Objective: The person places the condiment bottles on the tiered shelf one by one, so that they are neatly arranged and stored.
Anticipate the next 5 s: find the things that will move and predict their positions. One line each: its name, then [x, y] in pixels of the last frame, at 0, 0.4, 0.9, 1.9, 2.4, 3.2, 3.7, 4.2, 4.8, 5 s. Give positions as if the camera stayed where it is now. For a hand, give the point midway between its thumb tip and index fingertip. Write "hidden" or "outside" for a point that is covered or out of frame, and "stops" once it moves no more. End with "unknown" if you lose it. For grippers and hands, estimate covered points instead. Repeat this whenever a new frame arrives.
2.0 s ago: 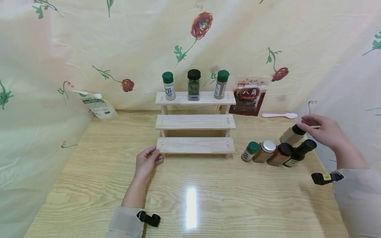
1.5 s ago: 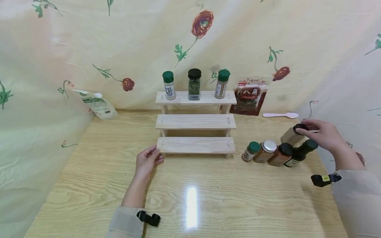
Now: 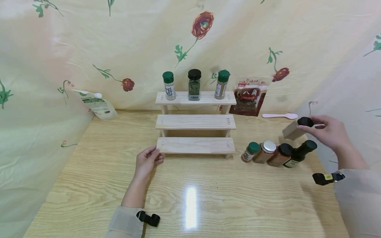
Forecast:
black-capped jar of beige spice: [297, 128] [299, 123] [296, 118] [272, 112] [249, 112] [222, 112] [211, 111] [198, 110] [185, 110] [179, 111]
right hand: [309, 123] [311, 117] [309, 111] [283, 104] [258, 104] [230, 103] [217, 101] [203, 101] [188, 101] [181, 102]

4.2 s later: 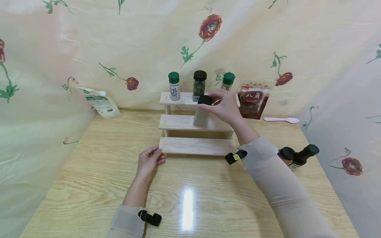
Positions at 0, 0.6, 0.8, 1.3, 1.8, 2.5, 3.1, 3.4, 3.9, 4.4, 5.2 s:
black-capped jar of beige spice: [202, 111] [189, 111] [183, 111] [172, 112] stops
right hand: [208, 102] [193, 102] [186, 102] [175, 105] [174, 104] [177, 103] [195, 108] [204, 112] [220, 121] [234, 127] [248, 133]

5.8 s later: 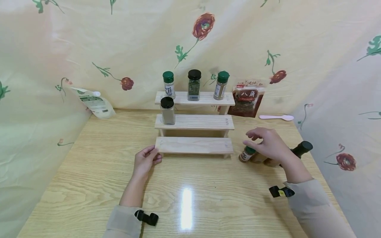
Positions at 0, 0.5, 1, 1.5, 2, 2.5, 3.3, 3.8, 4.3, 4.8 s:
small green-capped bottle of red spice: [247, 153] [248, 152] [250, 152] [247, 145] [242, 138] [233, 130] [220, 120] [211, 116] [200, 113] [195, 111]
right hand: [251, 139] [252, 144] [254, 151] [253, 143] [248, 135] [241, 126] [227, 116] [218, 110] [206, 106] [200, 103]

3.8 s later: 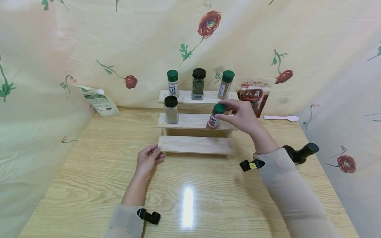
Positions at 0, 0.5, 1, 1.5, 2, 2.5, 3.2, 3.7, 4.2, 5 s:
small green-capped bottle of red spice: [215, 116] [205, 112] [199, 111] stops
right hand: [223, 110] [211, 105] [204, 103] [204, 104] [210, 108] [222, 112] [241, 122] [254, 126] [264, 132] [272, 149]

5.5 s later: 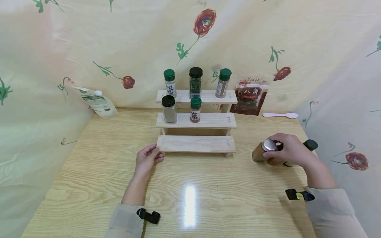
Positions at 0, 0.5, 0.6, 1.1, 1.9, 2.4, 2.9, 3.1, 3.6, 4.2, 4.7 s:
silver-capped jar of brown spice: [264, 151] [261, 149] [260, 146] [255, 138] [246, 124] [236, 116] [225, 111] stops
right hand: [271, 150] [268, 148] [268, 145] [263, 137] [255, 121] [245, 112] [232, 108] [229, 107] [235, 102] [249, 110] [261, 119]

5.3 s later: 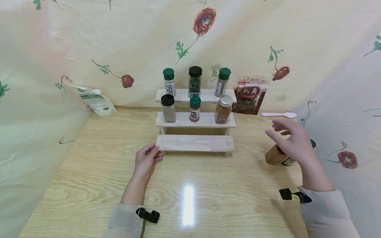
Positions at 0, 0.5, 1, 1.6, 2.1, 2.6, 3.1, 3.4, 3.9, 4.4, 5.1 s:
black-capped jar of red-brown spice: [275, 155] [275, 155] [275, 155] [280, 154] [273, 156] [270, 156] [265, 154] [260, 150] [242, 145] [224, 143] [205, 138]
right hand: [275, 126] [285, 134] [292, 143] [291, 149] [282, 154] [276, 154] [273, 152] [267, 148] [249, 143] [230, 140] [211, 135]

